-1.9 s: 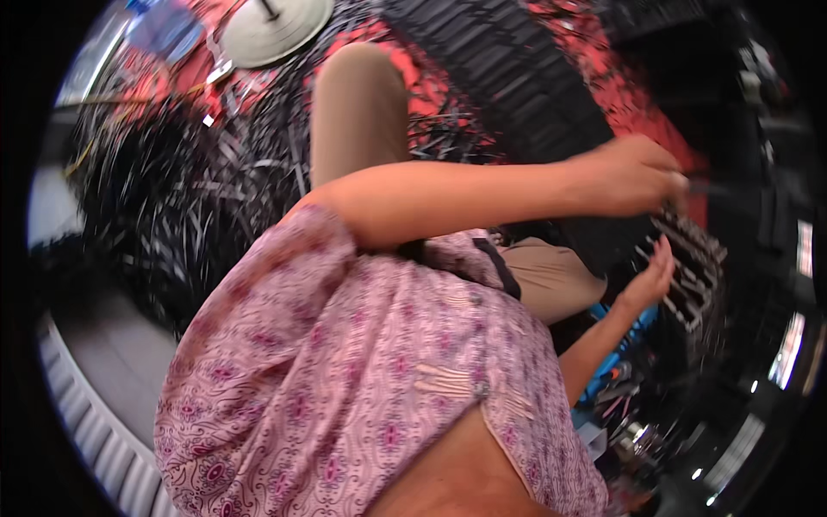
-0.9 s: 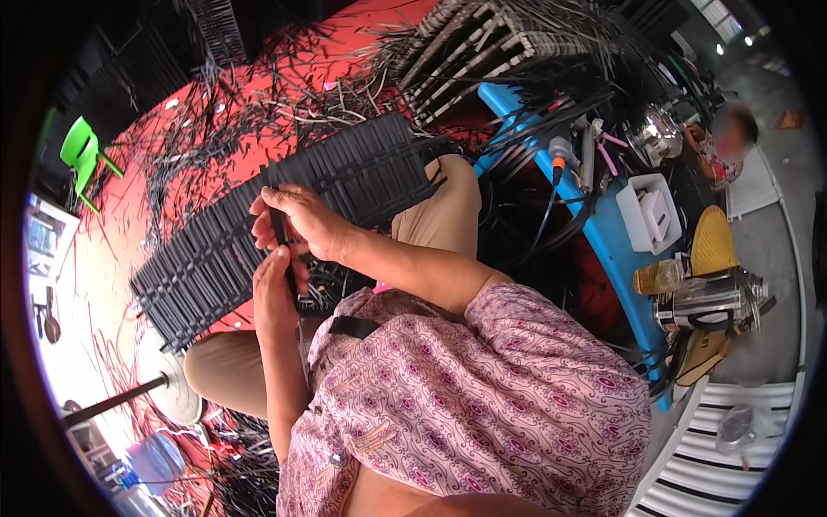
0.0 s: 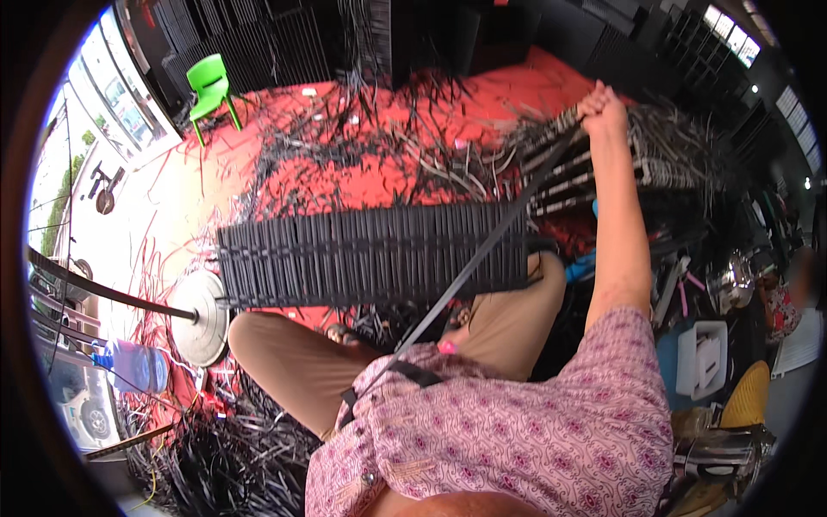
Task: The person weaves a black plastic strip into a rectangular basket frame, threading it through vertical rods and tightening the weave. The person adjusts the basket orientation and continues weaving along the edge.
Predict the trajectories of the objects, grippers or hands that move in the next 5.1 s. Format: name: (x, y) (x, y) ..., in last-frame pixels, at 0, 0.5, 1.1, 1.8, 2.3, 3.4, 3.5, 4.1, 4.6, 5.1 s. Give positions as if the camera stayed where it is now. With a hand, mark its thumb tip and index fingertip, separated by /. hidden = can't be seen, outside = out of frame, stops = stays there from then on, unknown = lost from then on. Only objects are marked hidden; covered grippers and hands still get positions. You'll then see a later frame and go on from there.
long black plastic strip: (485, 252) (436, 301) (431, 226) (586, 92) (607, 267) (459, 313) (453, 315) (454, 321) (463, 293) (526, 240)
left hand: (302, 473)/(302, 473) (387, 269)/(387, 229) (241, 275)/(233, 256) (386, 75)/outside (376, 222)/(366, 188) (458, 320)/(462, 301) (461, 328)/(465, 295) (453, 325)/(450, 286) (409, 304)/(409, 300) (335, 274)/(342, 282)
right hand: (608, 83)/(598, 82) (513, 180)/(493, 202) (663, 193)/(646, 208) (763, 297)/(756, 283) (616, 284)/(620, 293) (458, 325)/(457, 314) (463, 325)/(460, 312) (460, 329)/(457, 319) (521, 271)/(514, 273) (527, 238)/(520, 238)

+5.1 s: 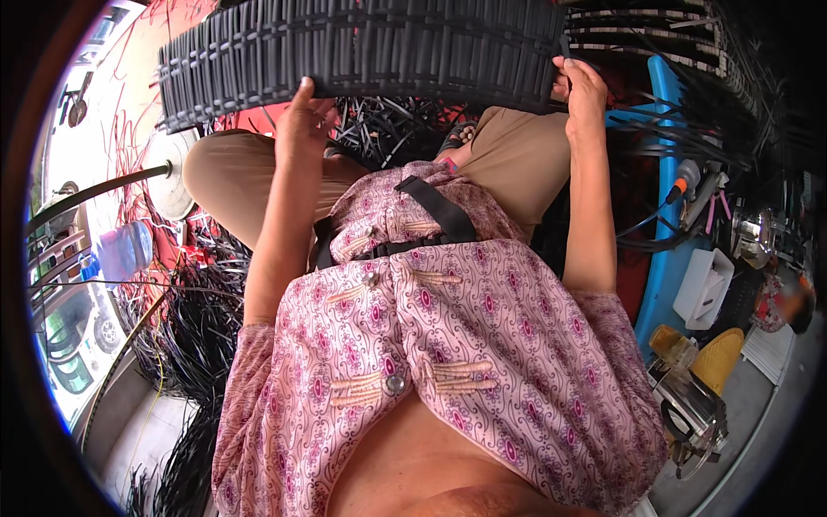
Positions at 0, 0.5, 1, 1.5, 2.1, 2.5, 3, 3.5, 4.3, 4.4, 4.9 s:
black woven rectangular basket frame: (362, 45) (355, 57) (337, 55) (338, 63) (339, 62) (337, 62) (339, 64) (340, 64) (324, 63) stops
long black plastic strip: (565, 62) (531, 79) (525, 71) (501, 87) (497, 110) (485, 106) (483, 106) (480, 113) (462, 98) (461, 99) (452, 88)
left hand: (306, 80)/(315, 89) (265, 66)/(269, 75) (432, 78)/(405, 29) (477, 102)/(463, 47) (467, 95)/(450, 53) (467, 102)/(449, 44) (461, 108)/(469, 46) (462, 110)/(464, 51) (446, 92)/(450, 23) (448, 91)/(450, 26) (446, 81)/(446, 34)
right hand: (567, 60)/(556, 57) (530, 67)/(518, 67) (525, 69)/(512, 68) (510, 91)/(494, 93) (511, 114)/(505, 112) (497, 114)/(499, 121) (497, 116)/(497, 120) (497, 117)/(503, 120) (465, 96)/(456, 93) (463, 95)/(454, 93) (457, 89)/(451, 86)

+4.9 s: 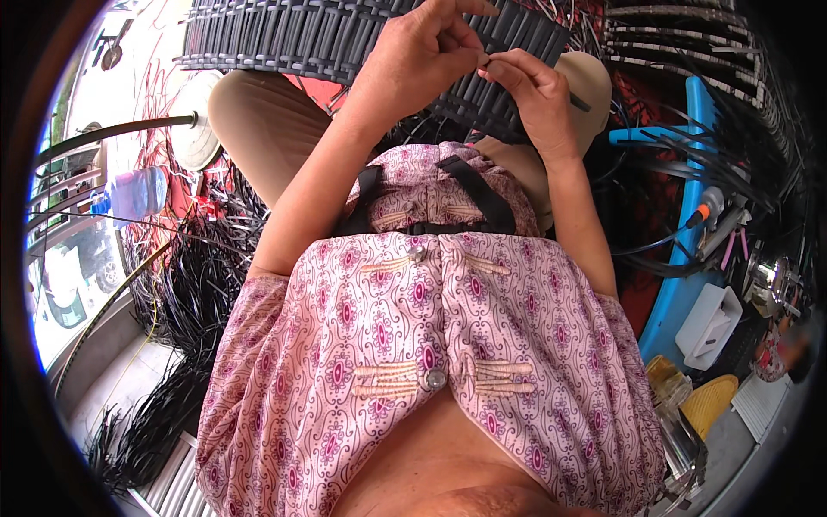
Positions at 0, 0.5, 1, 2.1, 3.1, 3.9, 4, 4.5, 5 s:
black woven rectangular basket frame: (364, 35) (364, 35) (364, 35) (375, 27) (377, 34) (372, 33) (368, 32) (342, 30) (366, 37)
long black plastic strip: (483, 66) (492, 64) (475, 65) (529, 63) (507, 75) (480, 78) (471, 77) (444, 57) (474, 61)
left hand: (477, 56)/(484, 11) (481, 61)/(488, 40) (466, 64)/(469, 33) (485, 77)/(477, 46) (482, 77)/(476, 40) (466, 79)/(471, 35) (459, 73)/(459, 35) (432, 54)/outside (445, 68)/(436, 34)
right hand: (488, 68)/(483, 65) (497, 78)/(494, 76) (477, 76)/(478, 66) (543, 65)/(530, 59) (510, 80)/(514, 79) (488, 81)/(494, 79) (484, 82)/(490, 79) (449, 65)/(451, 53) (478, 60)/(475, 60)

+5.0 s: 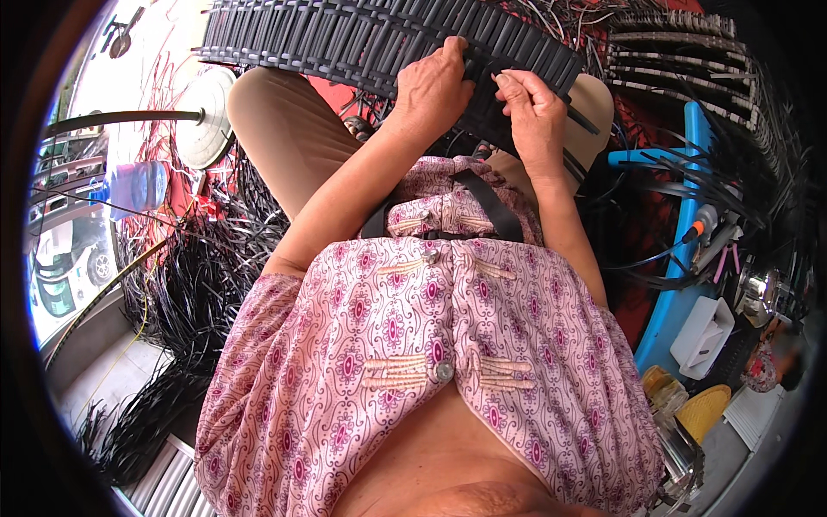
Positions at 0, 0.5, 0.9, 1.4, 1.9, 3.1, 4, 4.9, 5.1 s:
black woven rectangular basket frame: (394, 45) (395, 47) (393, 47) (390, 44) (389, 43) (395, 63) (389, 39) (372, 34) (378, 34)
long black plastic strip: (496, 78) (481, 83) (473, 85) (471, 82) (471, 83) (420, 43) (453, 55) (429, 69) (436, 66)
left hand: (466, 82)/(460, 49) (465, 82)/(465, 44) (465, 82)/(453, 50) (458, 85)/(463, 52) (459, 86)/(467, 54) (402, 41)/(405, 1) (429, 64)/(422, 41) (420, 68)/(415, 39) (423, 70)/(419, 42)
right hand: (501, 77)/(496, 77) (489, 81)/(491, 83) (486, 81)/(492, 90) (482, 84)/(489, 89) (477, 85)/(486, 83) (428, 54)/(426, 41) (454, 61)/(453, 55) (441, 72)/(439, 70) (441, 73)/(441, 70)

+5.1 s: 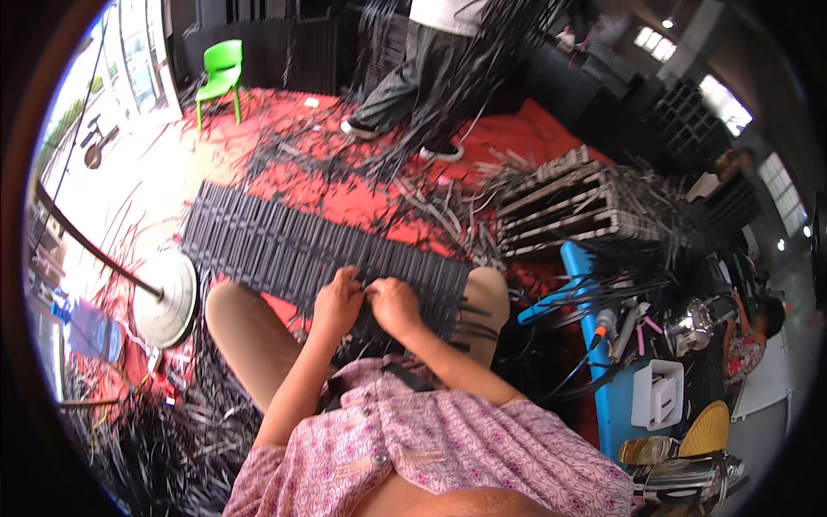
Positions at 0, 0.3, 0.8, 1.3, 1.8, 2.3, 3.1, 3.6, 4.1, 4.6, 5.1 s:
black woven rectangular basket frame: (323, 265) (322, 259) (327, 265) (331, 278) (331, 278) (330, 281) (328, 270) stops
long black plastic strip: (366, 290) (367, 289) (359, 296) (353, 291) (339, 276) (364, 268) (350, 281) (345, 278) (342, 284) (335, 286) (330, 284)
left hand: (358, 294)/(353, 271) (358, 293)/(353, 273) (350, 293)/(348, 279) (335, 287)/(331, 280) (319, 263)/(317, 245) (338, 280)/(332, 265) (337, 276)/(334, 264) (336, 285)/(329, 263) (335, 288)/(331, 269) (326, 281)/(322, 269) (318, 282)/(314, 272)
right hand: (370, 294)/(370, 292) (370, 294)/(371, 292) (366, 296)/(371, 292) (365, 298)/(372, 292) (345, 267)/(342, 261) (364, 267)/(362, 269) (356, 278)/(362, 282) (349, 282)/(353, 286) (348, 285)/(353, 287) (340, 291)/(347, 281) (344, 298)/(344, 283)

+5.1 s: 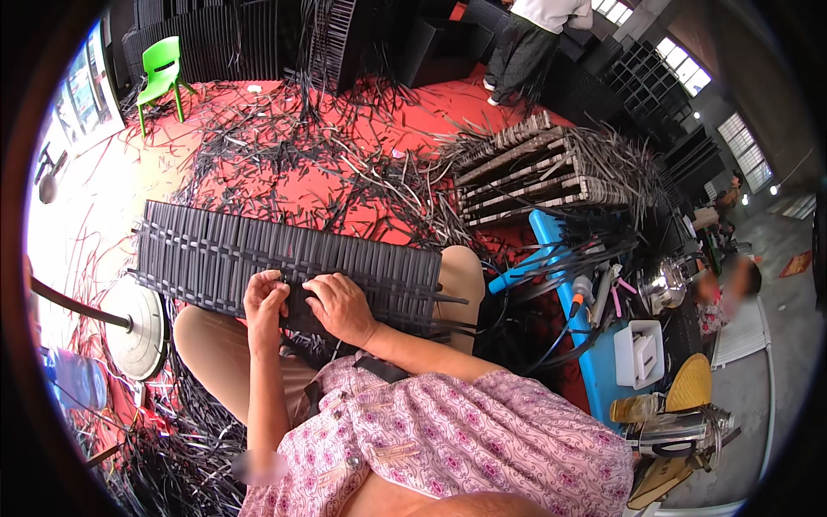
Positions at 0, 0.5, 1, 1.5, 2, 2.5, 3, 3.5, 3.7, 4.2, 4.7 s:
black woven rectangular basket frame: (288, 269) (286, 283) (286, 283) (294, 289) (293, 283) (289, 282) (280, 270) (277, 271) (276, 266) (282, 288) (282, 288)
long black plastic strip: (296, 287) (282, 289) (278, 281) (289, 258) (294, 263) (291, 278) (287, 281) (282, 287) (278, 289) (256, 276) (264, 252)
left hand: (282, 287)/(277, 276) (253, 276)/(246, 270) (256, 270)/(251, 249) (269, 274)/(263, 258) (282, 282)/(273, 265) (276, 280)/(269, 262) (278, 285)/(268, 264) (277, 288)/(267, 271) (271, 287)/(261, 270) (224, 271)/(216, 254) (236, 266)/(229, 249)
right hand: (312, 300)/(310, 284) (312, 303)/(311, 294) (266, 268)/(262, 271) (290, 262)/(285, 264) (295, 267)/(292, 262) (293, 280)/(296, 272) (291, 284)/(293, 280) (286, 291)/(287, 281) (285, 297)/(283, 286) (272, 270)/(272, 260) (267, 255)/(265, 256)

